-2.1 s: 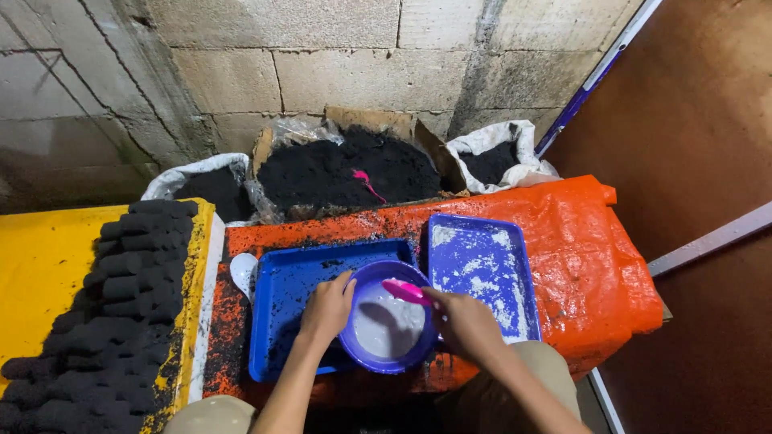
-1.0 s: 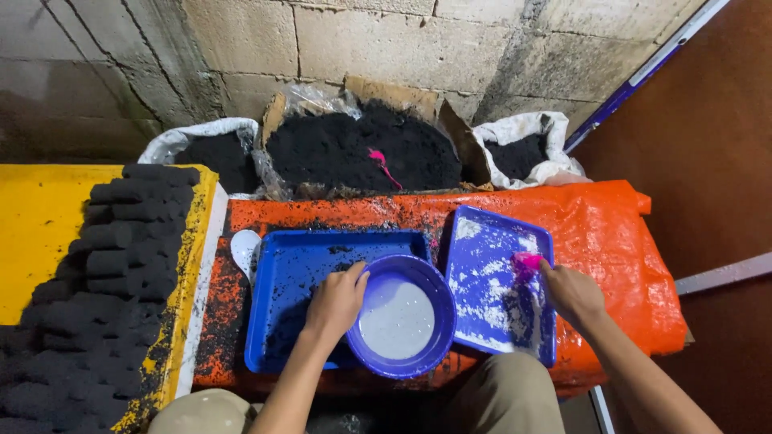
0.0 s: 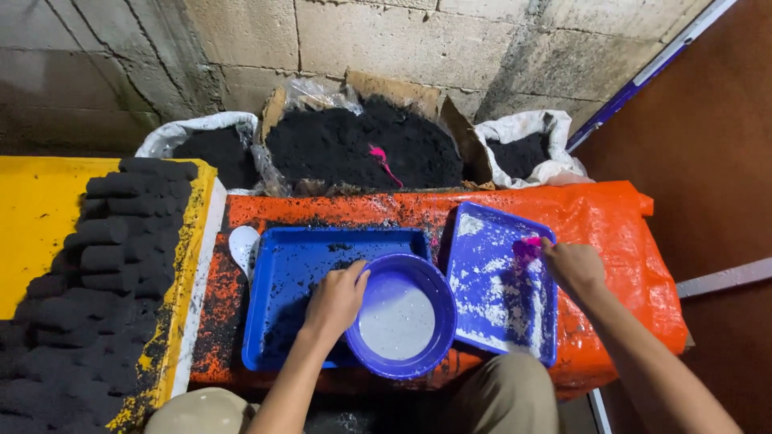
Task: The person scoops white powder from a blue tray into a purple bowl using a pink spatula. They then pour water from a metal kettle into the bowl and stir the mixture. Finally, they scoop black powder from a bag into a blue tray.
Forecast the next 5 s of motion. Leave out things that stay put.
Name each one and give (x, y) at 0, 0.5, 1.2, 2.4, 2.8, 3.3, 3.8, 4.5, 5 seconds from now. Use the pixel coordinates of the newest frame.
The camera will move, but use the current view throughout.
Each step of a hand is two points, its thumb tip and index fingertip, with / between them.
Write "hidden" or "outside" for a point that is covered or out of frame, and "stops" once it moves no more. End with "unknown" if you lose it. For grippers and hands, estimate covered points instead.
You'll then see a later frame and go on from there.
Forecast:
pink plastic spatula spoon: (528, 250) (532, 281) (526, 302) (522, 313) (495, 274) (497, 287) (487, 310) (475, 321) (494, 288)
right hand: (558, 262)/(549, 253) (564, 293)/(556, 287) (543, 316)/(544, 323) (545, 324)/(535, 320) (518, 286)/(509, 281) (527, 305)/(518, 302) (514, 321)/(506, 319) (493, 322)/(484, 328) (514, 298)/(502, 298)

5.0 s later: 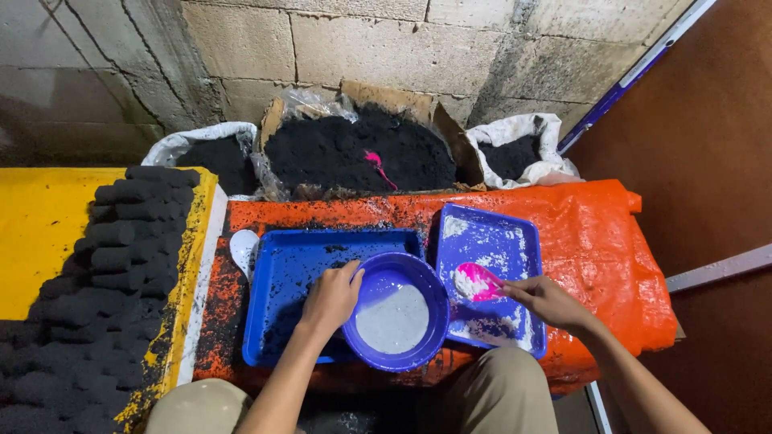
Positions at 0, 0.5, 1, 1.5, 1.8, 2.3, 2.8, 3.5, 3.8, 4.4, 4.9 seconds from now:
pink plastic spatula spoon: (480, 283) (402, 315) (402, 310) (385, 328) (408, 296) (383, 333) (415, 296) (395, 285) (423, 303) (376, 313) (413, 323)
right hand: (499, 291)/(489, 292) (457, 330)/(418, 303) (445, 313)/(413, 294) (435, 350)/(400, 317) (448, 322)/(421, 291) (421, 355)/(397, 322) (449, 319)/(429, 290) (433, 315)/(411, 283) (454, 327)/(438, 298) (421, 337)/(390, 304) (449, 349)/(428, 315)

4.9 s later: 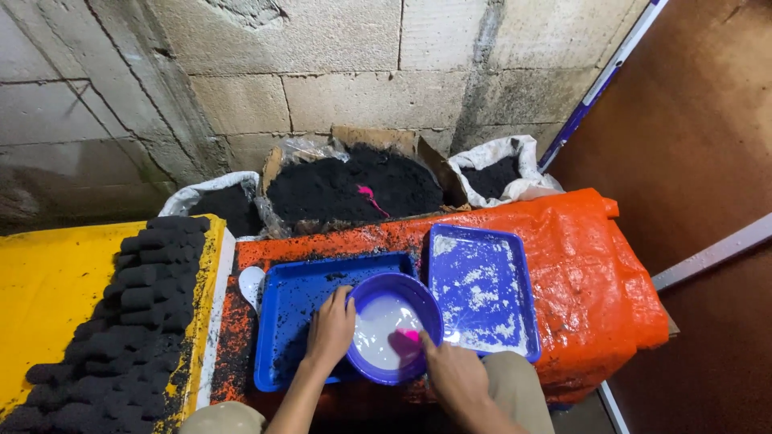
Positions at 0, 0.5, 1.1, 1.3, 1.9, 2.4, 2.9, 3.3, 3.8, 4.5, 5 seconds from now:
pink plastic spatula spoon: (409, 336) (388, 341) (410, 306) (410, 341) (397, 298) (388, 343) (406, 302) (385, 349) (412, 315) (384, 304) (408, 343)
left hand: (352, 300)/(352, 288) (342, 326)/(336, 301) (340, 323)/(337, 296) (342, 321)/(341, 293) (345, 318)/(344, 293) (346, 317)/(346, 290) (345, 316)/(345, 291) stops
right hand: (444, 358)/(422, 328) (426, 365)/(409, 342) (439, 323)/(424, 301) (433, 348)/(432, 348) (440, 322)/(410, 294) (423, 366)/(401, 335) (432, 323)/(416, 297) (423, 369)/(399, 343) (444, 337)/(414, 310) (420, 330)/(396, 302) (442, 360)/(424, 342)

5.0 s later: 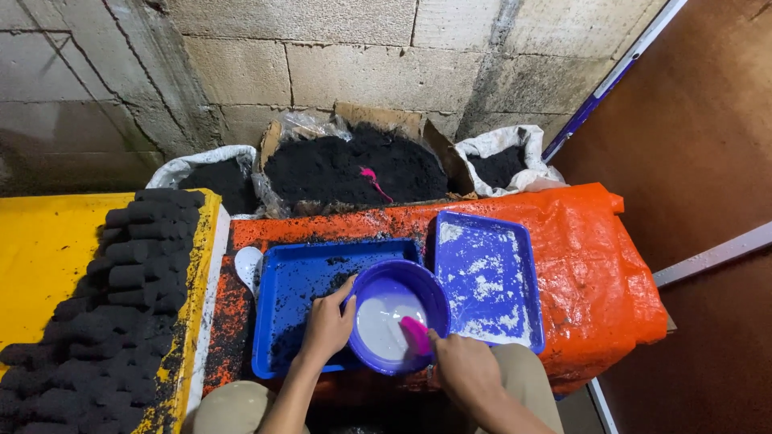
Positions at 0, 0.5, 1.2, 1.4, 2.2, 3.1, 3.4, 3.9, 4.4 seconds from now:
pink plastic spatula spoon: (416, 334) (393, 335) (383, 338) (381, 312) (402, 341) (405, 308) (442, 275) (440, 257) (452, 257)
violet-blue tray with white powder: (486, 281) (486, 281) (486, 281) (486, 281) (486, 281) (486, 281) (486, 281) (489, 282) (520, 275)
right hand: (452, 353)/(432, 334) (407, 341)/(405, 331) (428, 359)/(392, 329) (424, 343)/(393, 310) (420, 352)/(410, 340) (442, 338)/(424, 310) (452, 301)/(452, 299) (431, 279)/(442, 284) (465, 286)/(470, 283)

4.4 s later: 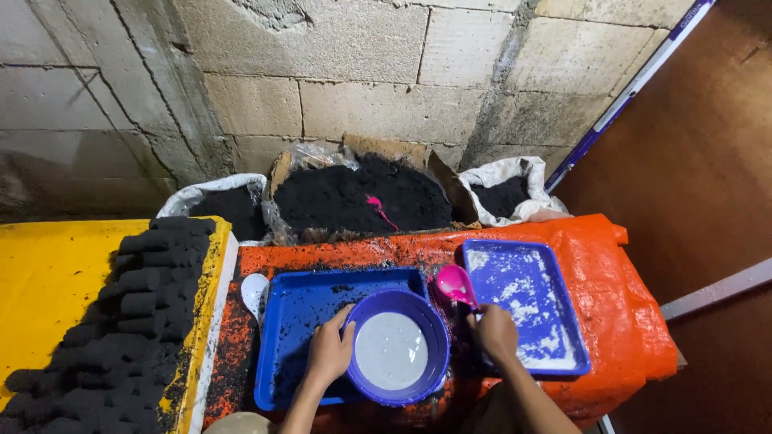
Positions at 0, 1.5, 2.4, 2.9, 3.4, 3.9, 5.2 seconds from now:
pink plastic spatula spoon: (456, 287) (425, 356) (399, 337) (413, 340) (418, 335) (413, 335) (475, 303)
round purple bowl: (394, 346) (397, 350) (397, 349) (397, 351) (398, 347) (399, 344) (472, 302)
violet-blue tray with white powder: (525, 306) (576, 304) stops
left hand: (352, 322)/(351, 304) (356, 321)/(357, 301) (356, 320)/(356, 301) (356, 321)/(356, 302) (355, 319)/(357, 301) (356, 317)/(356, 301) (340, 379)/(350, 358)
right hand: (470, 317)/(475, 313) (446, 358)/(461, 372) (422, 353)/(418, 343) (437, 360)/(429, 340) (441, 355)/(453, 325) (452, 343)/(443, 352) (509, 329)/(508, 337)

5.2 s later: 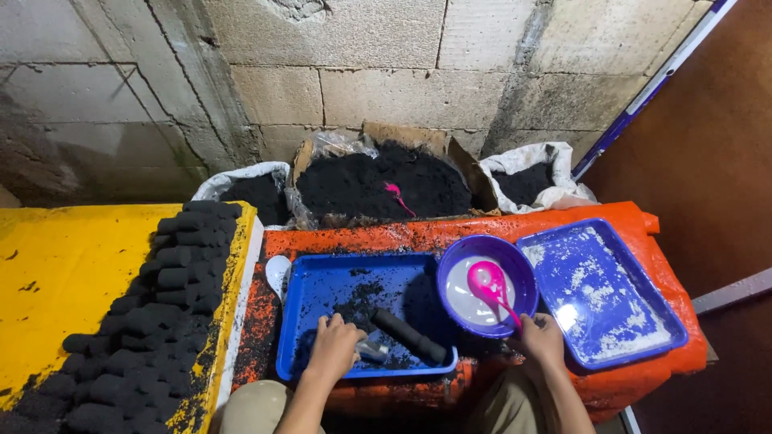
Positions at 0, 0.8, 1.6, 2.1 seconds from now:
pink plastic spatula spoon: (490, 287) (505, 301) stops
short metal tube: (368, 351) (307, 288) (343, 296) (274, 287)
black cylindrical rod: (408, 335) (408, 335) (397, 326) (447, 295)
left hand: (355, 354)/(365, 335) (316, 290)/(311, 295) (353, 308)/(340, 307) (285, 307)/(268, 303)
right hand: (522, 313)/(521, 321) (534, 314)/(539, 315) (411, 350)/(415, 333) (441, 318)/(454, 325)

